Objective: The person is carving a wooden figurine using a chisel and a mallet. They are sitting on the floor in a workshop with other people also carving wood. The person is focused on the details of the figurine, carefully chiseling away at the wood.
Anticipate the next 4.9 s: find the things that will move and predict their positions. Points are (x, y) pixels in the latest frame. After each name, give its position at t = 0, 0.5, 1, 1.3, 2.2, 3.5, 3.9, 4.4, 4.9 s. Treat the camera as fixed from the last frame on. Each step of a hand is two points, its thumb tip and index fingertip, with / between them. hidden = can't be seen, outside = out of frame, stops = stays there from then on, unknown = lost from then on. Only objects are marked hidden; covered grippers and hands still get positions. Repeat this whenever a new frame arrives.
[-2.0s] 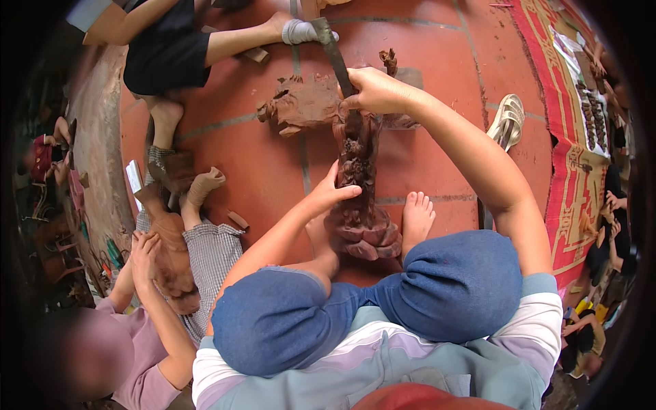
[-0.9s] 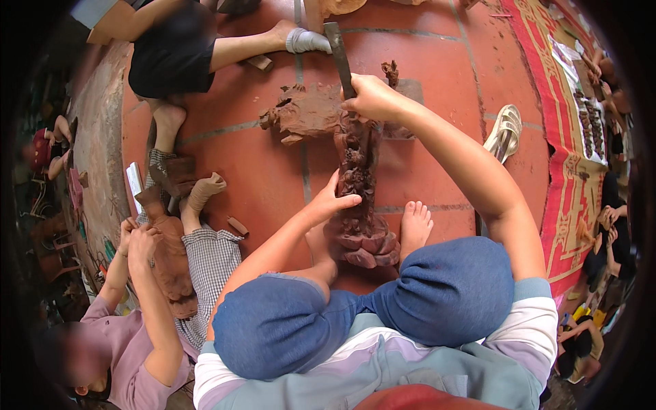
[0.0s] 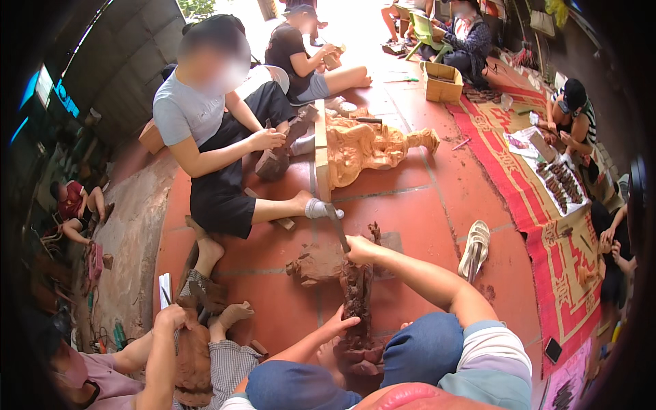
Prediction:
flat metal chisel blade: (339, 230) (348, 232) (384, 206) (537, 196) (510, 183) (406, 196) (407, 200) (399, 208) (391, 222)
left hand: (360, 319)/(353, 302) (359, 321)/(351, 302) (354, 318)/(350, 307) (347, 316)/(337, 297) (295, 355)/(316, 335) (302, 365)/(325, 353) (307, 362)/(328, 349) (315, 359)/(336, 351) (315, 359)/(339, 352)
right hand: (345, 259)/(344, 251) (350, 262)/(350, 254) (365, 233)/(368, 230) (519, 187)/(518, 185) (492, 177)/(493, 173) (369, 225)/(365, 216) (373, 227)/(368, 220) (369, 229)/(364, 220) (354, 246)/(342, 244)

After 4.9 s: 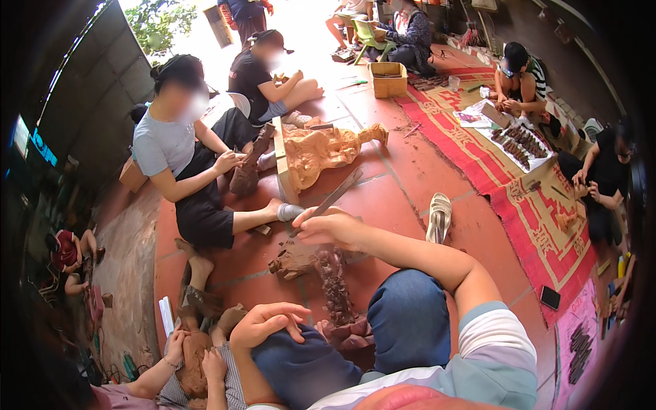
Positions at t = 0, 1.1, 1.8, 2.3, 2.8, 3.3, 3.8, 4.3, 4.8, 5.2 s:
flat metal chisel blade: (331, 199) (341, 211) (336, 229) (332, 250) (335, 232) (319, 234) (333, 228) (338, 233) (339, 223) (338, 217)
left hand: (288, 318)/(308, 312) (313, 305)/(302, 293) (340, 302)/(321, 288) stops
right hand: (304, 223)/(296, 224) (326, 229)/(319, 227) (337, 244)/(333, 239) (337, 262)/(334, 257) (341, 248)/(335, 245) (331, 252)/(328, 246) (334, 242)/(331, 238) (337, 250)/(334, 246) (336, 240)/(333, 237) (333, 237)/(331, 232)

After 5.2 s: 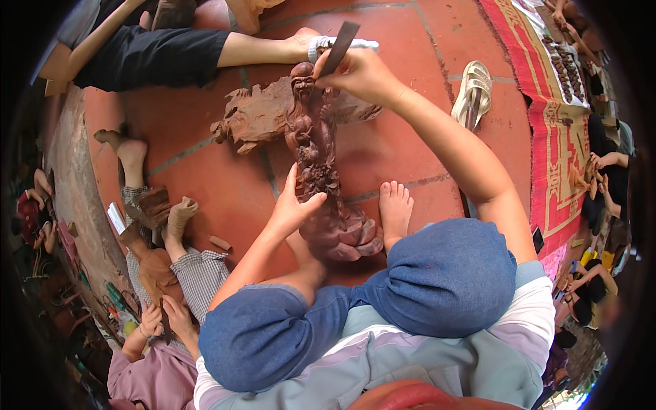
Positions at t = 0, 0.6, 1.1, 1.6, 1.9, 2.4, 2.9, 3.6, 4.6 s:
flat metal chisel blade: (334, 56) (328, 69) (348, 58) (313, 71) (313, 66) (306, 59) (313, 63) (318, 55) (308, 60)
left hand: (324, 196)/(294, 164) (326, 197)/(296, 164) (326, 196)/(297, 164) (277, 130)/(274, 115) (305, 115)/(297, 114) (300, 103)/(291, 107) (302, 109)/(292, 111) (308, 103)/(299, 104) (299, 107)/(290, 109)
right hand: (321, 91)/(319, 83) (325, 99)/(320, 93) (329, 83)/(330, 79) (309, 96)/(302, 88) (308, 102)/(302, 94) (300, 91)/(292, 83) (304, 95)/(298, 89) (311, 86)/(305, 82) (299, 92)/(294, 87)

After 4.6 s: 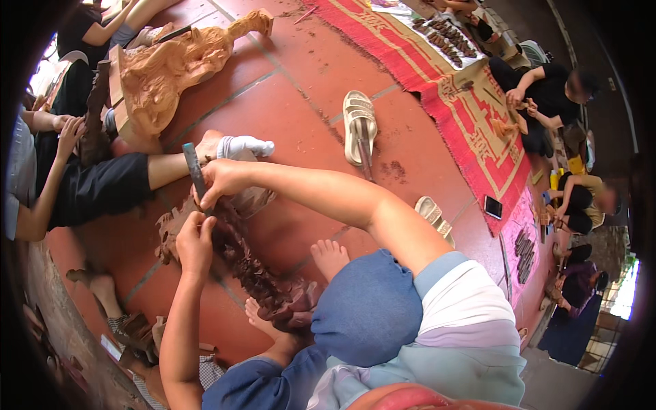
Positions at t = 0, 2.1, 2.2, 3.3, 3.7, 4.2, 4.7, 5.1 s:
flat metal chisel blade: (197, 177) (202, 169) (201, 169) (204, 174) (191, 193) (275, 167) (231, 203) (234, 207)
left hand: (207, 219)/(201, 223) (212, 213)/(208, 215) (211, 213)/(207, 215) (245, 278)/(240, 272) (252, 284)/(238, 269) (247, 285)/(240, 266) (265, 287)/(239, 259) (254, 287)/(248, 271)
right hand: (200, 208)/(196, 204) (205, 199)/(202, 196) (204, 199)/(201, 195) (205, 214)/(204, 208) (202, 220)/(200, 212) (258, 196)/(256, 188) (219, 231)/(217, 228) (219, 230)/(218, 227)

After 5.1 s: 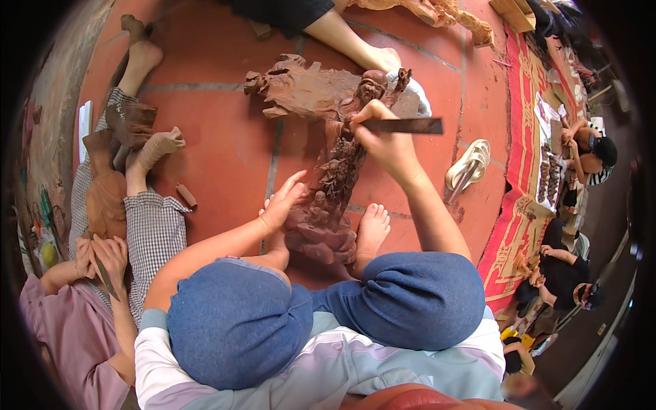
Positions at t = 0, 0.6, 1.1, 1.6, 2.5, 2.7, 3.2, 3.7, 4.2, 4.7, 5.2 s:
flat metal chisel blade: (398, 125) (406, 120) (403, 121) (399, 120) (394, 90) (388, 85) (384, 90) (405, 121) (399, 141) (398, 151) (404, 145)
left hand: (305, 189)/(305, 172) (304, 206)/(301, 199) (304, 206)/(300, 197) unknown

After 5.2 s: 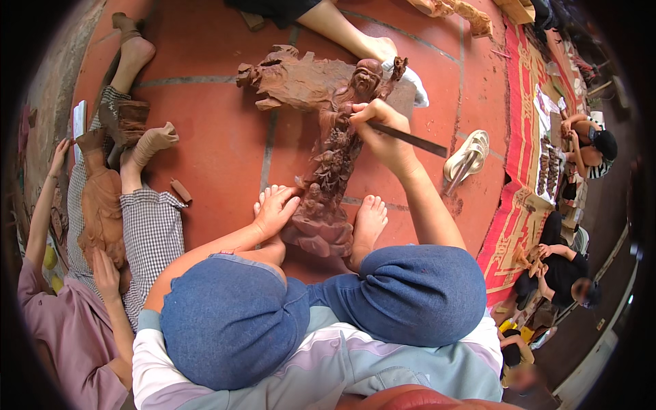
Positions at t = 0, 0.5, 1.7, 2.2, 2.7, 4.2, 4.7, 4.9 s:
flat metal chisel blade: (401, 135) (403, 133) (367, 119) (353, 96) (378, 55) (397, 83) (386, 66) (375, 62)
left hand: (296, 200)/(297, 191) (296, 200)/(297, 192) (297, 201)/(292, 184) (284, 194)/(281, 175) (356, 366)/(381, 345) (344, 396)/(365, 379) stops
right hand: (357, 120)/(361, 118) (356, 119)/(361, 119) (349, 115)/(354, 115) (339, 107)/(342, 102) (366, 85)/(357, 80) (360, 103)/(362, 100) (354, 100)/(356, 97) (350, 96)/(353, 90)

